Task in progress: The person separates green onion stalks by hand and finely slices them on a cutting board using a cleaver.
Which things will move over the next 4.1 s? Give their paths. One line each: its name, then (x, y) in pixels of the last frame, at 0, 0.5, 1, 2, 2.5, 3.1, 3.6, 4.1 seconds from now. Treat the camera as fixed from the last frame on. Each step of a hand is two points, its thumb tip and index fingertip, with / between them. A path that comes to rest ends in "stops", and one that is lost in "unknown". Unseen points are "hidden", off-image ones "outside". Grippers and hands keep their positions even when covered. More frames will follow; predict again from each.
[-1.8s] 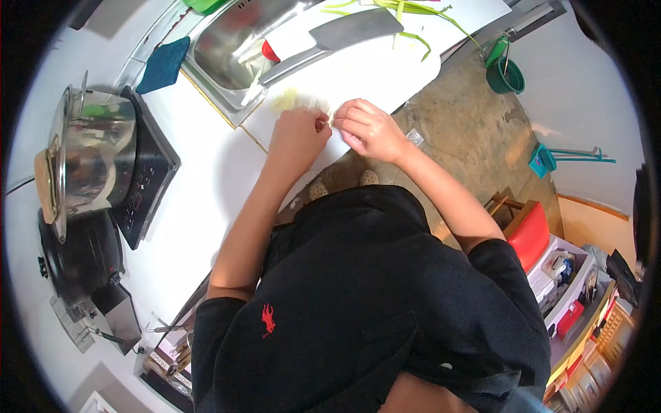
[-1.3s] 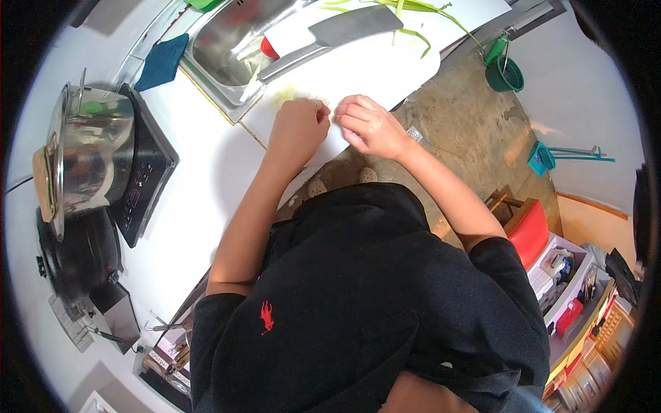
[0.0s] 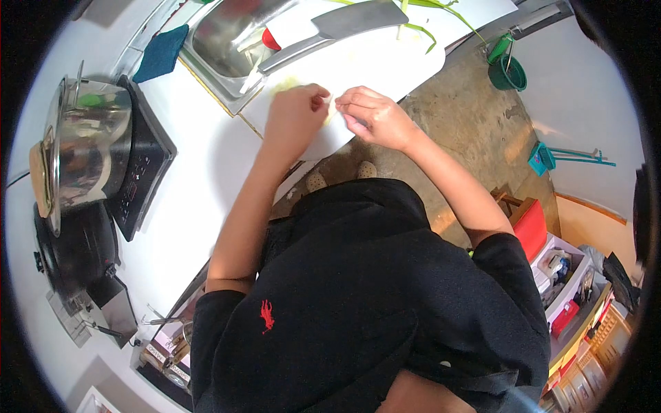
steel cleaver: (344, 25) (344, 25) (348, 20) (309, 95) (312, 117) (310, 133) (317, 121) (297, 163)
pale green onion piece: (333, 105) (327, 113) (329, 114) (329, 112) (329, 117) stops
left hand: (323, 105)/(321, 94) (315, 107)/(306, 104) (317, 44)/(329, 21) (276, 125)/(284, 93) (295, 156)/(291, 118) (284, 199)/(288, 147) (301, 167)/(304, 116) (277, 220)/(274, 169)

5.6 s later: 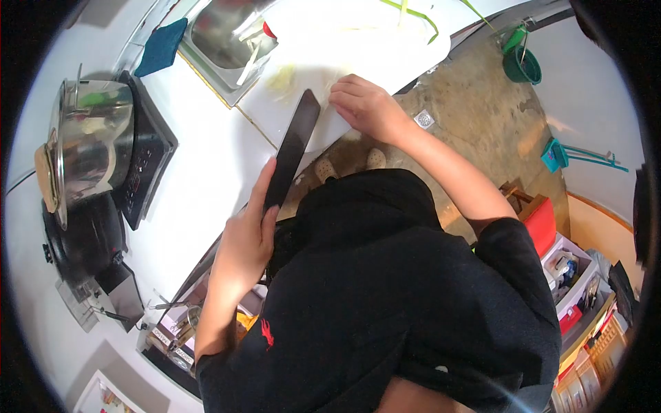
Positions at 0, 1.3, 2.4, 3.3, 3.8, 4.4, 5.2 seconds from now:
steel cleaver: (288, 158) (307, 121) (305, 122) (292, 166) (241, 157) (236, 163) (260, 111)
pale green onion piece: (325, 110) (331, 107) (332, 106) (329, 106) (305, 118) (293, 98) hidden
left hand: (271, 212)/(267, 162) (290, 175)/(291, 125) (287, 173)/(289, 120) (272, 217)/(268, 165) (237, 214)/(212, 169) (237, 217)/(215, 175) (257, 150)/(245, 105)
right hand: (335, 106)/(332, 99) (340, 107)/(337, 101) (341, 106)/(338, 102) (341, 106)/(339, 100) (312, 80)/(309, 75) (307, 110)/(303, 108) (331, 36)/(327, 31)

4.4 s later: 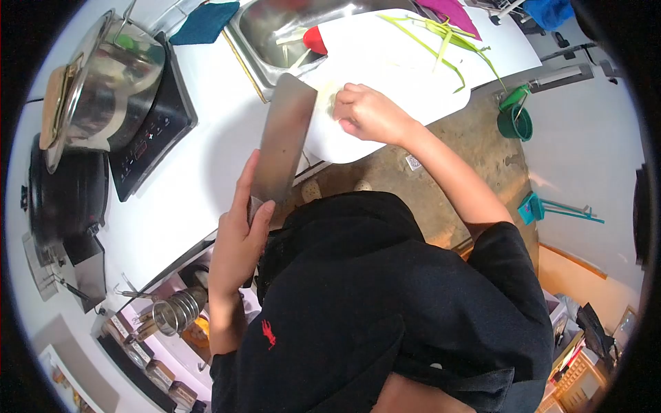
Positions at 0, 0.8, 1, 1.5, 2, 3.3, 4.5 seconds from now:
steel cleaver: (281, 151) (311, 110) (351, 120) (320, 114) (318, 121) (326, 125) (330, 119)
pale green onion piece: hidden (383, 61) (393, 91) (344, 104) (347, 106) (348, 111) hidden
left hand: (267, 205)/(254, 157) (297, 146)/(297, 101) (331, 150)/(337, 105) (299, 150)/(307, 102) (294, 159)/(305, 111) (300, 162)/(314, 116) (311, 157)/(311, 111)
right hand: (346, 124)/(343, 120) (388, 65)/(384, 60) (399, 92)/(396, 87) (355, 113)/(347, 106) (365, 110)/(355, 105) (365, 115)/(358, 108) (389, 72)/(389, 66)

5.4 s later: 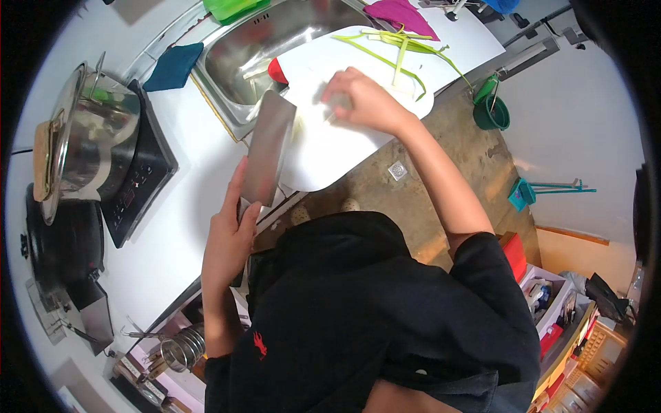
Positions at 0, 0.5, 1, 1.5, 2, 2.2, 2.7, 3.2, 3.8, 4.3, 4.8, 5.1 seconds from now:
steel cleaver: (265, 160) (254, 169) (274, 163) (295, 148) (308, 142) (298, 147) (303, 164) (301, 137) (312, 138) (328, 144) (292, 149) (293, 147)
pale green onion piece: (330, 116) (330, 116) (324, 121) (317, 138) (319, 143) (320, 140) (337, 121) (376, 108) (360, 113) (380, 96) (316, 137) (315, 140)
left hand: (255, 206)/(241, 159) (246, 218)/(229, 171) (264, 210)/(253, 164) (281, 194)/(279, 146) (293, 185)/(295, 136) (284, 191)/(286, 142) (290, 211)/(286, 163) (290, 176)/(285, 130) (305, 179)/(296, 131) (316, 184)/(308, 136) (285, 188)/(278, 142) (287, 189)/(281, 141)
right hand: (337, 108)/(325, 98) (317, 93)/(314, 89) (333, 120)/(327, 122) (337, 133)/(333, 129) (335, 136)/(328, 132) (336, 133)/(333, 129) (356, 114)/(356, 112) (387, 107)/(380, 98) (370, 112)/(366, 107) (396, 98)/(391, 91) (329, 139)/(322, 134) (327, 148)/(318, 140)

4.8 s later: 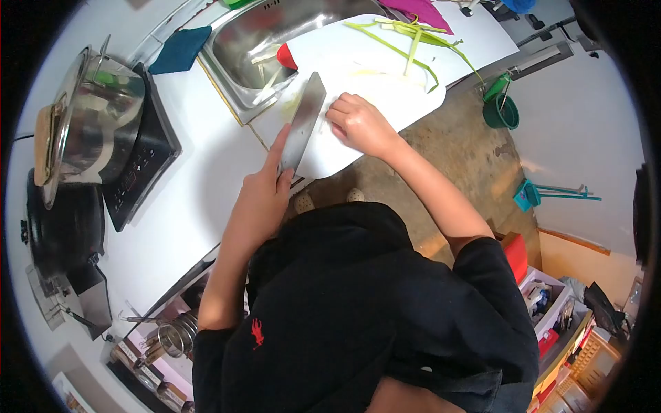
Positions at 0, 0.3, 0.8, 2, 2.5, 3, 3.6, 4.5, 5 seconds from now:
steel cleaver: (299, 134) (301, 133) (308, 145) (319, 126) (321, 123) (303, 150) (293, 167) (329, 146) (277, 130)
pale green onion piece: (368, 98) (368, 98) (368, 98) (368, 98) (368, 98) (368, 98) (368, 98) (368, 98) (325, 85)
left hand: (290, 173)/(285, 126) (292, 175)/(288, 126) (288, 206)/(290, 153) (297, 186)/(302, 137) (303, 175)/(309, 127) (282, 204)/(287, 152) (272, 219)/(274, 165) (314, 190)/(310, 143) (263, 176)/(253, 128)
right hand: (337, 126)/(331, 120) (335, 135)/(326, 127) (336, 131)/(330, 126) (337, 131)/(335, 127) (337, 130)/(334, 125) (337, 130)/(337, 126) (335, 130)/(336, 127) (378, 104)/(374, 97) (338, 89)/(326, 83)

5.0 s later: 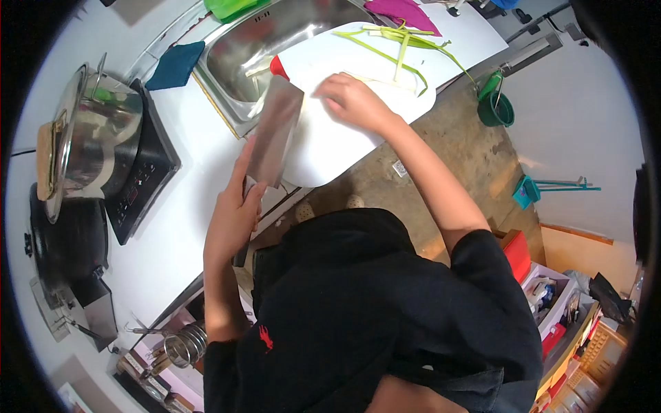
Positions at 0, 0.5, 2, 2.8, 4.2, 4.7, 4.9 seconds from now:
steel cleaver: (271, 142) (289, 160) (300, 146) (288, 164) (270, 184) (275, 182) (276, 182)
pale green onion piece: (316, 96) hidden (323, 136) (316, 145) (309, 148) (315, 139) (322, 139)
left hand: (260, 187)/(248, 141) (281, 205)/(268, 160) (276, 186)/(286, 137) (269, 205)/(273, 155) (253, 229)/(252, 181) (258, 224)/(258, 178) (259, 223)/(259, 177)
right hand: (329, 99)/(317, 94) (342, 97)/(342, 97) (335, 131)/(334, 127) (328, 141)/(324, 137) (323, 139)/(318, 137) (330, 143)/(328, 144) (331, 142)/(332, 142)

